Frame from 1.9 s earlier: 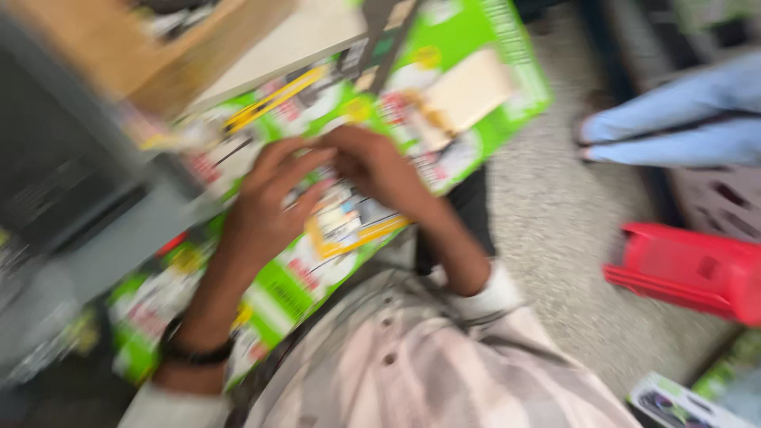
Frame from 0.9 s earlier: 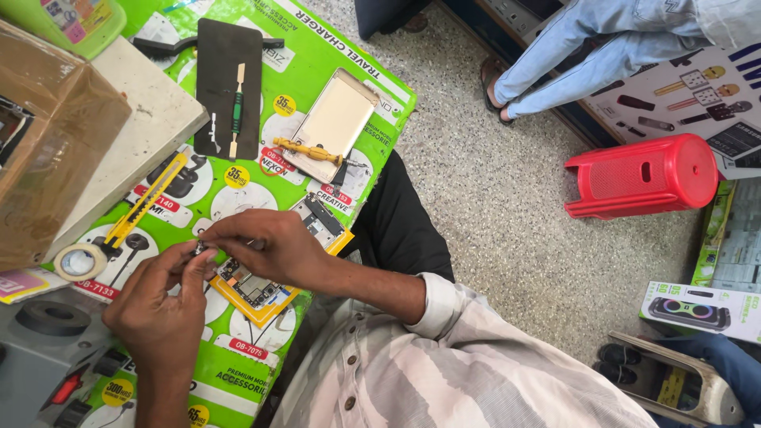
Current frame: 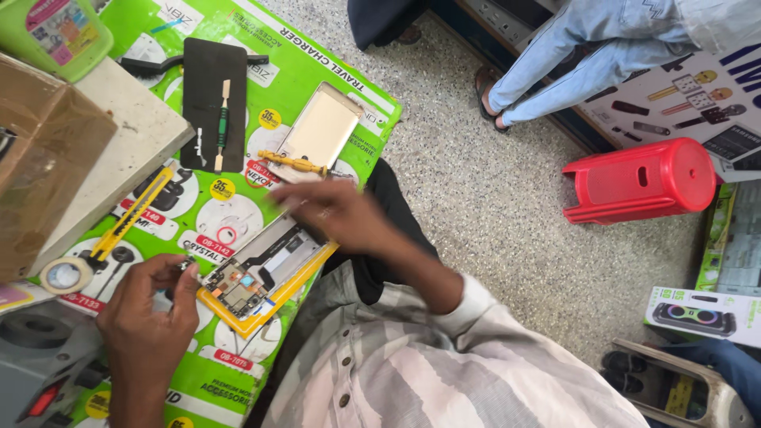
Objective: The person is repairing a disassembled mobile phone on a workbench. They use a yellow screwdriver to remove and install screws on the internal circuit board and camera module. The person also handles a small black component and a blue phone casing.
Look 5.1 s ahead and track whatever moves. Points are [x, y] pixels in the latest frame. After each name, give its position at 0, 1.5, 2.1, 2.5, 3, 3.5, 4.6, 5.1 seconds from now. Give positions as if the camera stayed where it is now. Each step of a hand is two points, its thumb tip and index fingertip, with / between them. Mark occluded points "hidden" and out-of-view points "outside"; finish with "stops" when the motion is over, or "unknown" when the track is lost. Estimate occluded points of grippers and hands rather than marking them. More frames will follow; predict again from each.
blue phone casing: hidden hidden hidden [381, 68] [322, 103] [323, 120] stops
thin black strip component: hidden hidden hidden hidden hidden hidden [348, 117] [257, 215]
left hand: [191, 271]/[175, 259] [185, 264]/[170, 263] [166, 267]/[160, 269] [175, 258]/[170, 263] [173, 256]/[169, 259] [175, 256]/[169, 260] [167, 263]/[166, 267] [221, 298]/[215, 293]
right hand: [291, 209]/[277, 197] [530, 31]/[535, 36] outside [411, 92]/[409, 92] [341, 131]/[348, 82] [335, 124]/[333, 108] [353, 117]/[351, 124] [267, 210]/[261, 199]

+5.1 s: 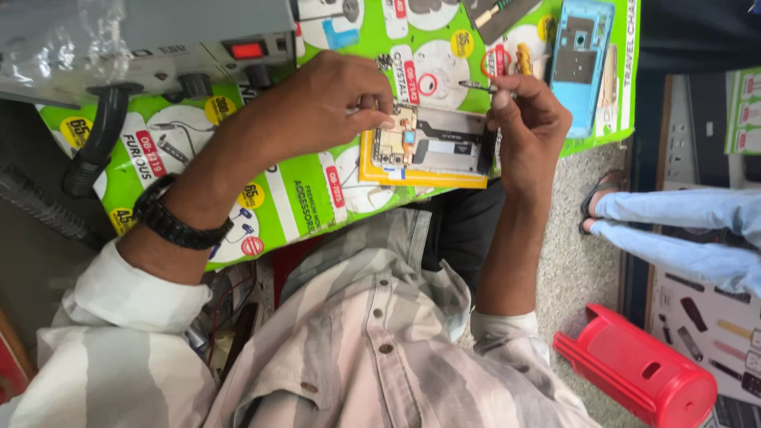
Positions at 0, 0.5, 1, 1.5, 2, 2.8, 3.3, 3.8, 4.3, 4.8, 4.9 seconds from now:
opened phone with exposed circuit board: [433, 139] [424, 137] [427, 144] [429, 142] [428, 138] [427, 132] [440, 138] [435, 140] [435, 130] [453, 122] [453, 122]
thin black strip component: [478, 86] [467, 93] [416, 125] [384, 128] [382, 127] hidden hidden hidden hidden hidden hidden
left hand: [381, 122]/[381, 114] [378, 117]/[357, 108] [363, 112]/[362, 91] [368, 163]/[363, 119] [343, 177]/[368, 152] [337, 164]/[377, 163] [352, 185]/[378, 160] [383, 151]/[368, 144] [376, 160]/[367, 147] [389, 153]/[374, 151] [393, 153]/[376, 153]
right hand: [495, 89]/[496, 77] [486, 98]/[489, 92] [442, 107]/[446, 84] [395, 109]/[390, 96] [397, 118]/[395, 106] [405, 158]/[415, 105] [378, 183]/[396, 123] [389, 177]/[398, 123] [447, 148]/[445, 108] [554, 141]/[539, 143] [620, 98]/[607, 108]

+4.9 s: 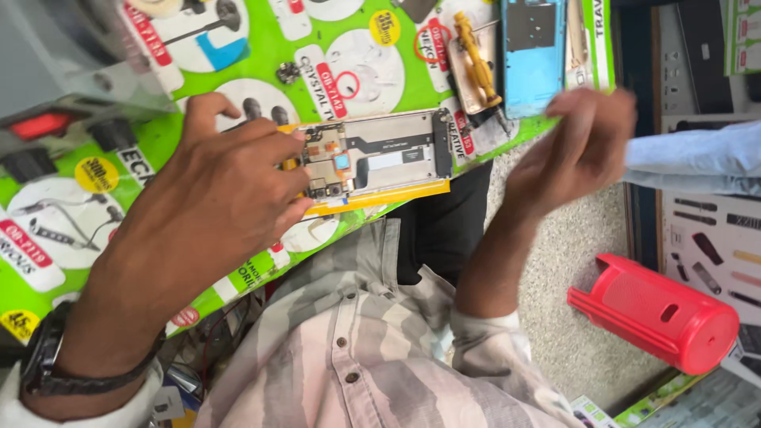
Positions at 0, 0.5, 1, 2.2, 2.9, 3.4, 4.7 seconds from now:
opened phone with exposed circuit board: [375, 155] [376, 147] [368, 151] [361, 190] stops
left hand: [308, 201]/[286, 204] [300, 217]/[291, 180] [303, 216]/[301, 165] [302, 204]/[292, 183] [301, 189]/[303, 149] [299, 176]/[290, 159] [291, 168]/[294, 147]
right hand: [579, 96]/[565, 106] [548, 32]/[555, 22] [526, 83]/[520, 88] [337, 109]/[347, 110] [339, 122]/[339, 110] [346, 128]/[348, 116] [341, 120]/[341, 110]

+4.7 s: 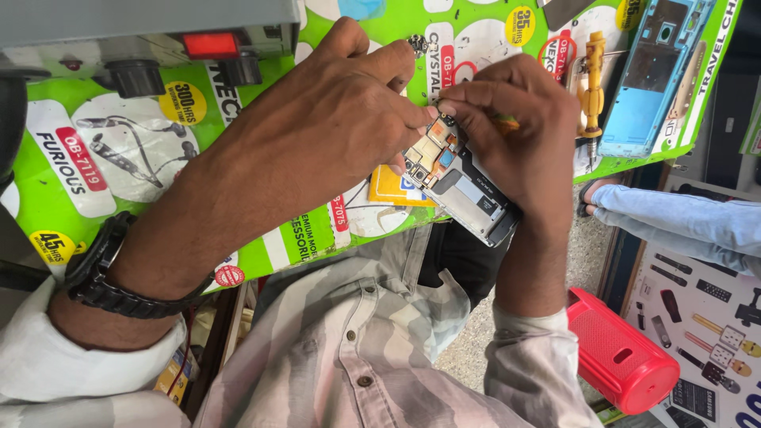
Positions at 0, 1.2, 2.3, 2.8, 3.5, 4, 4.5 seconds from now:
opened phone with exposed circuit board: [458, 178] [470, 167] [467, 171] [467, 170] [475, 161] stops
yellow screwdriver: [593, 87] [591, 61] [557, 32] [560, 32] [499, 16] [500, 13] [506, 11]
left hand: [403, 141]/[407, 120] [394, 143]/[393, 132] [388, 140]/[376, 143] [391, 139]/[381, 141] [406, 145]/[390, 149] [395, 142]/[376, 150] [395, 146]/[398, 139]
right hand: [447, 104]/[453, 93] [582, 86]/[618, 59] [510, 51]/[688, 5] [522, 41]/[678, 2] [478, 24]/outside [481, 22]/outside [488, 20]/outside

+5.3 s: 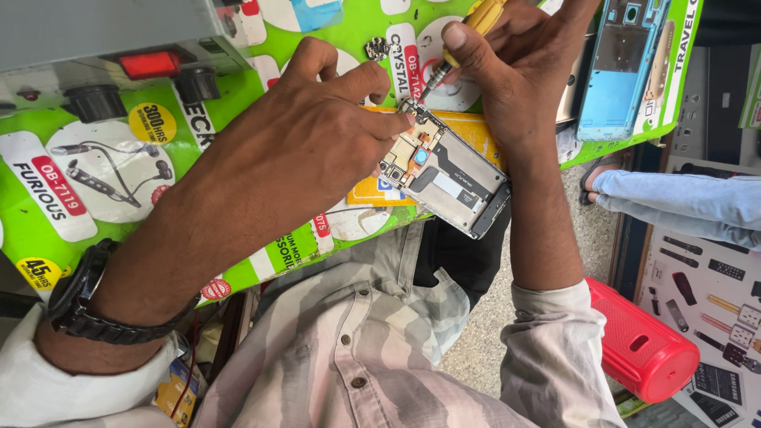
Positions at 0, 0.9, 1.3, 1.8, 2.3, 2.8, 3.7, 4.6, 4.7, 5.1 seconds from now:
yellow screwdriver: [478, 21] [496, 38] [494, 94] [508, 53] [508, 56] [490, 84] [489, 93] [494, 84] [491, 90] [487, 92]
left hand: [356, 154]/[350, 152] [355, 158]/[351, 154] [350, 158]/[339, 162] [357, 161]/[346, 164] [357, 158]/[386, 135] [355, 157]/[380, 139] [353, 154]/[377, 135] [349, 157]/[385, 126] [351, 157]/[382, 132] [347, 157]/[371, 141]
right hand: [455, 28]/outside [451, 65]/outside [430, 111]/[534, 84] [460, 82]/[581, 22] [466, 84]/[584, 28] [476, 104]/[551, 68] [475, 109]/[538, 76] [486, 103]/[549, 77] [471, 121]/[553, 81] [480, 101]/[546, 63]

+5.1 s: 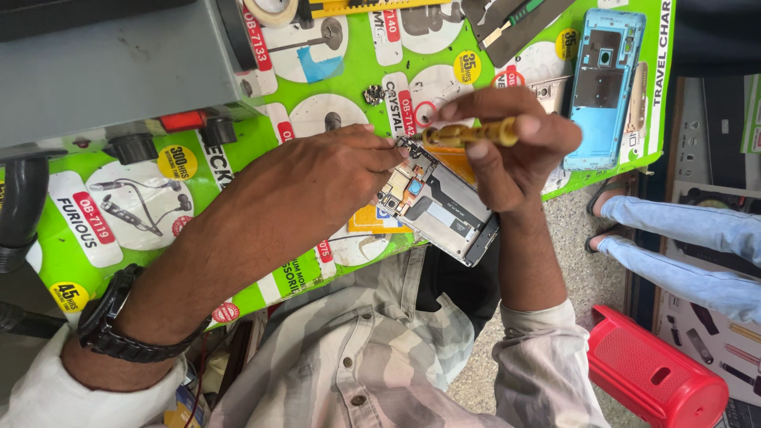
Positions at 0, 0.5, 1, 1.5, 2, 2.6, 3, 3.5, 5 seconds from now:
yellow screwdriver: [473, 134] [470, 134] [474, 132] [468, 131] [467, 129] [469, 133] [471, 129] [473, 132] [703, 108]
left hand: [352, 189]/[374, 175] [358, 191]/[379, 177] [353, 190]/[374, 177] [358, 191]/[381, 177] [354, 192]/[374, 183] [354, 189]/[373, 178] [355, 191]/[373, 184] [351, 186]/[371, 177] [374, 211]/[392, 181]
right hand: [468, 141]/[521, 111] [458, 162]/[530, 133] [461, 148]/[523, 123] [455, 146]/[510, 120] [451, 142]/[508, 114] [438, 159]/[518, 121] [453, 144]/[518, 115] [455, 143]/[519, 116] [671, 79]/outside

